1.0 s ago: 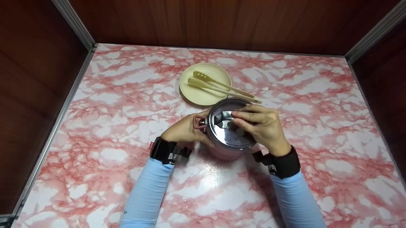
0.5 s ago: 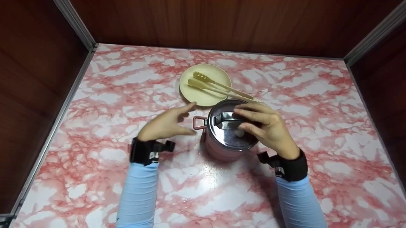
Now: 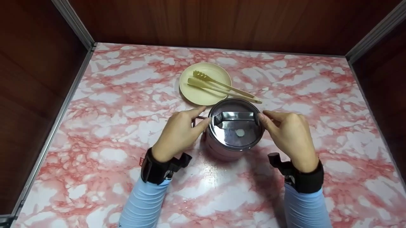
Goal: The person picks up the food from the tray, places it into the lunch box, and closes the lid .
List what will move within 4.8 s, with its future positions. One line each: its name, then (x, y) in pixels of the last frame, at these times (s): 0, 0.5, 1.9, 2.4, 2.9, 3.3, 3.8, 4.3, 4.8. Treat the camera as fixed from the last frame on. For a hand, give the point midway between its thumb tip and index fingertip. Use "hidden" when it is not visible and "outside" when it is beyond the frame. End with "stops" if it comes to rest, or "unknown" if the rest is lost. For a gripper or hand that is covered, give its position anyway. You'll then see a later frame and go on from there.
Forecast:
left hand: (211, 110) (219, 112) (218, 119) (218, 119) (217, 119) (219, 119) (221, 122) (221, 122) (222, 115)
right hand: (264, 111) (261, 112) (259, 120) (258, 119) (259, 119) (258, 120) (243, 123) (246, 130) (247, 124)

